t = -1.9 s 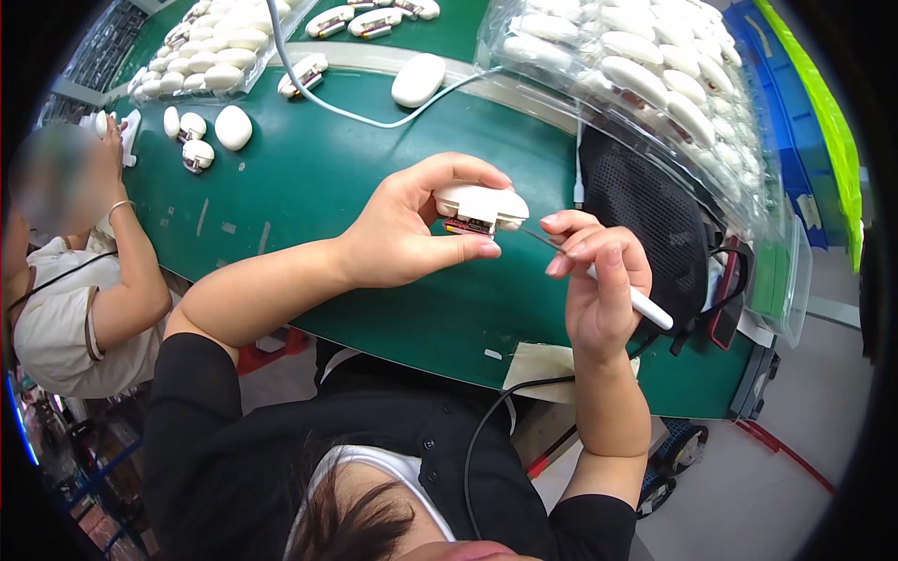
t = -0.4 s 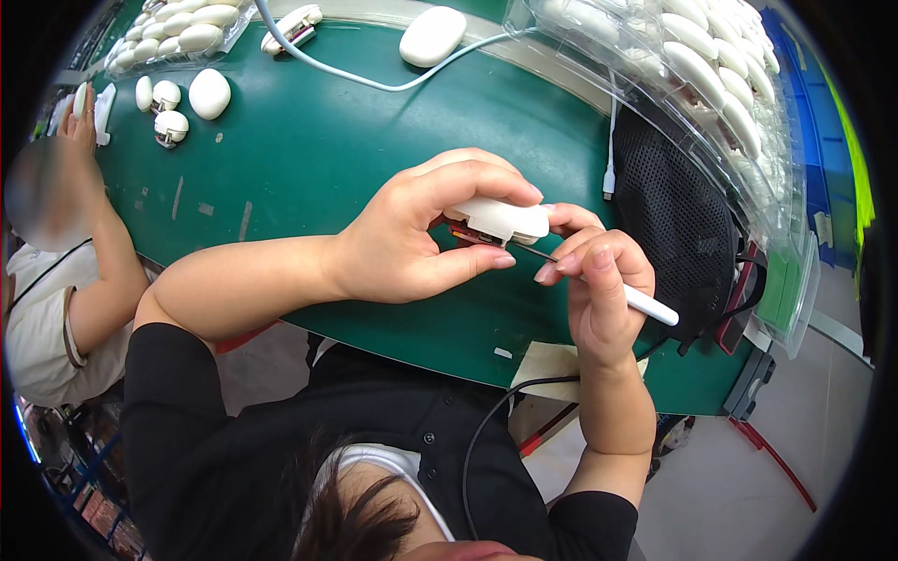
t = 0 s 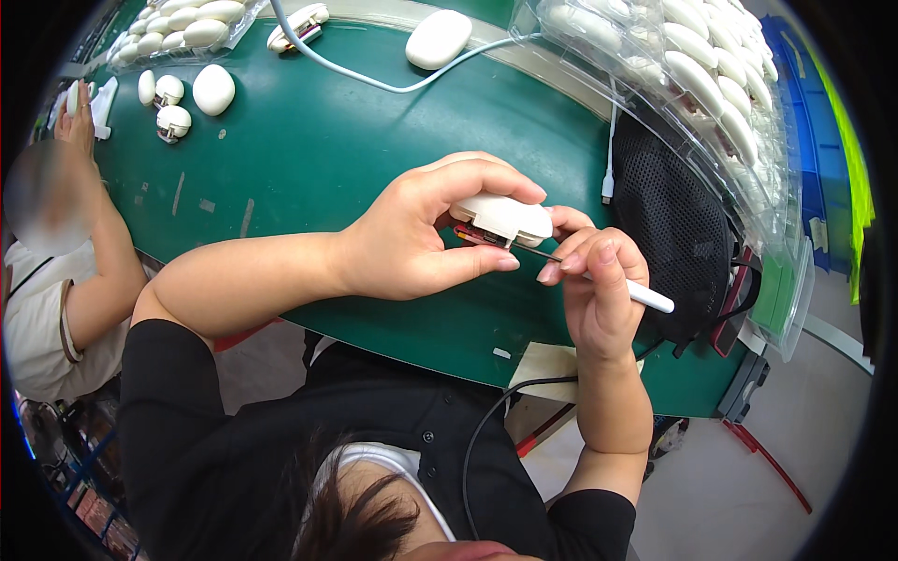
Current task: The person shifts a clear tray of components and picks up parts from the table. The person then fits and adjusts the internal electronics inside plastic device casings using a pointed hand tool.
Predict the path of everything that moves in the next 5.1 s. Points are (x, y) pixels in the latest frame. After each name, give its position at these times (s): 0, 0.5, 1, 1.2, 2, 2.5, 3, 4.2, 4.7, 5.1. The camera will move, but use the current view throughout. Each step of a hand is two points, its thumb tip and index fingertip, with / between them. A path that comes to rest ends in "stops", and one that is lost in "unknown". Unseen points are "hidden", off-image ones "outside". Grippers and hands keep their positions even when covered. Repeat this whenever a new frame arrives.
white-handled pointed tool: (624, 286) (627, 280) (677, 289) (660, 286) (644, 288) (643, 287) (623, 286) (712, 292) (647, 276) (638, 275)
white device casing with electronics: (501, 222) (498, 205) (185, 121) outside hidden hidden hidden hidden hidden hidden
white device casing with electronics: hidden hidden hidden hidden hidden hidden hidden (611, 261) (561, 234) (558, 235)
left hand: (500, 262)/(532, 199) (499, 252)/(525, 181) (209, 162)/(164, 64) outside outside outside outside (570, 255)/(607, 170) (542, 272)/(583, 202) (540, 267)/(582, 207)
right hand: (602, 245)/(566, 269) (612, 230)/(580, 259) (681, 246)/(649, 273) (663, 241)/(629, 267) (642, 238)/(595, 248) (633, 241)/(585, 255) (586, 229)/(590, 200) (653, 255)/(659, 211) (581, 253)/(588, 217) (575, 252)/(582, 219)

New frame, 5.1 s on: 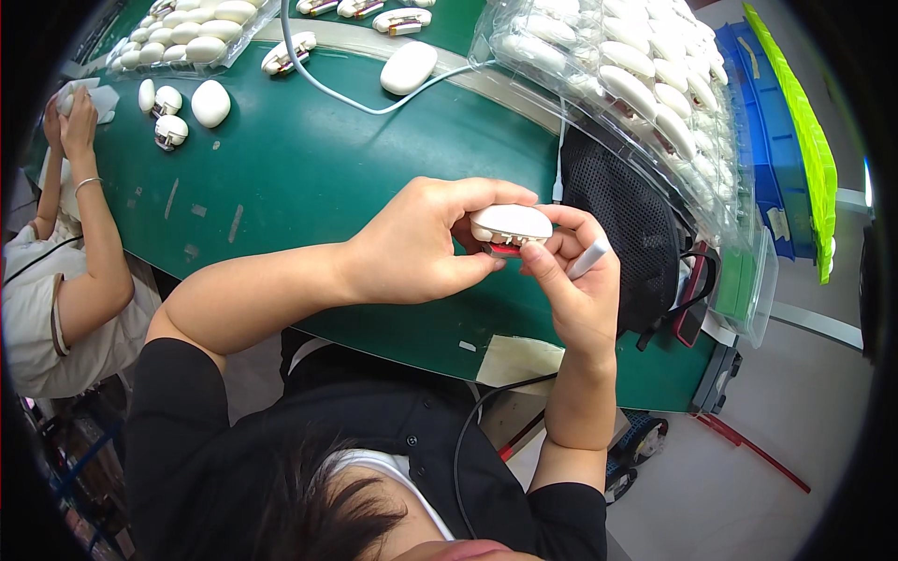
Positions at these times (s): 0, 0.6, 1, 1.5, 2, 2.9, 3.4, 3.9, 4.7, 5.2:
white-handled pointed tool: (585, 261) (546, 247) (538, 247) (568, 246) hidden (813, 413) (653, 279) (653, 287) (587, 275) (552, 282)
white device casing with electronics: hidden hidden hidden hidden hidden hidden hidden (641, 22) (465, 202) (486, 222)
left hand: (496, 258)/(530, 205) (485, 266)/(522, 216) (485, 266)/(516, 219) (493, 264)/(526, 212) (485, 249)/(502, 198) (499, 191)/(500, 182) (605, 21)/(588, 5) (635, 47)/(608, 12) (462, 231)/(482, 171) (466, 248)/(488, 182)
right hand: (527, 244)/(532, 217) (492, 245)/(517, 231) (485, 246)/(515, 235) (524, 235)/(525, 225) unknown

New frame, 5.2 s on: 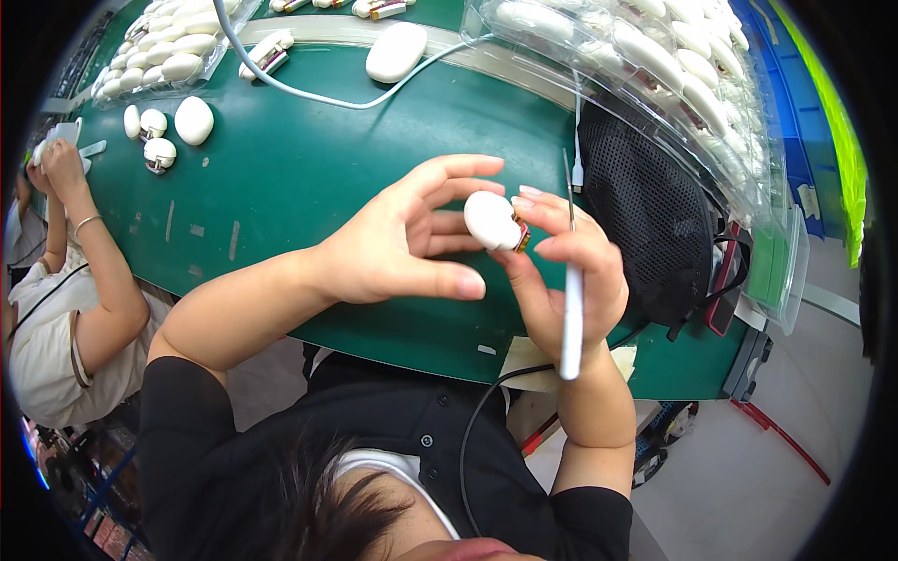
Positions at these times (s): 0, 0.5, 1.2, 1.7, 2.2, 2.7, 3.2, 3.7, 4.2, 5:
white-handled pointed tool: (572, 288) (597, 289) (585, 284) (583, 284) (591, 285) (600, 285) (619, 281) (620, 288) (620, 287) (627, 304)
white device casing with electronics: (495, 222) (475, 205) (473, 208) (472, 209) (453, 209) (466, 225) (329, 273) (153, 50) (222, 148) hidden
left hand: (472, 256)/(496, 174) (475, 247)/(494, 154) (475, 252)/(497, 162) (476, 253)/(495, 161) (471, 254)/(495, 167) (466, 252)/(508, 191) (328, 289)/(305, 201) (163, 46)/(153, 50) (228, 160)/(204, 132) (647, 11)/outside
right hand: (501, 246)/(539, 242) (548, 306)/(557, 240) (580, 319)/(554, 234) (557, 304)/(551, 232) (596, 292)/(554, 243) (639, 258)/(569, 286) (643, 243)/(581, 273) (635, 244)/(576, 273) (622, 242)/(574, 267) (595, 249)/(561, 269)

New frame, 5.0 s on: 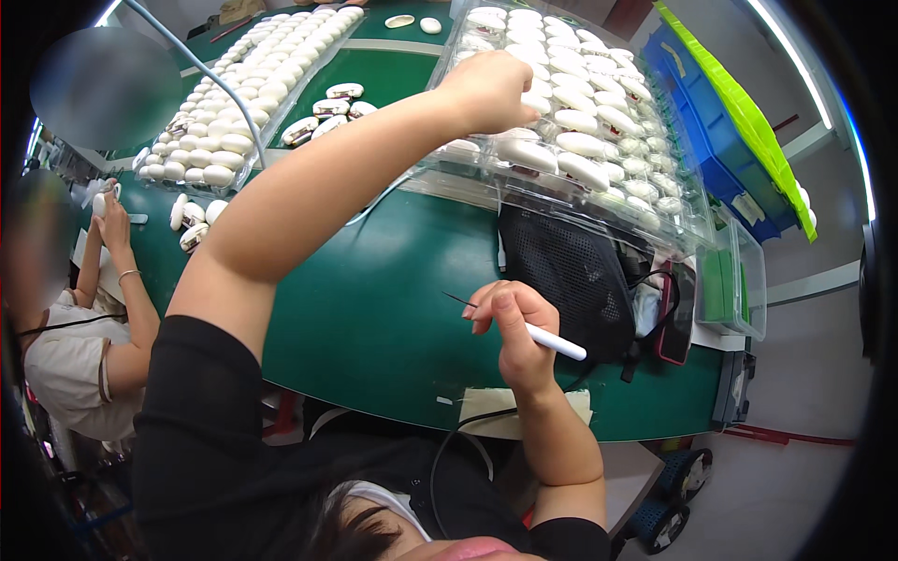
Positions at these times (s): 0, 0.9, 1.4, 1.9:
white-handled pointed tool: (530, 332) (505, 308) (488, 326) (499, 307)
white device casing with electronics: (535, 104) (427, 288) (422, 293) (403, 280)
left hand: (529, 114)/(516, 88) (417, 304)/(427, 261) (427, 342)/(427, 246) (407, 303)/(424, 251)
right hand: (493, 296)/(476, 316) (469, 291)/(471, 294) (429, 316)/(461, 294) (510, 289)/(476, 275)

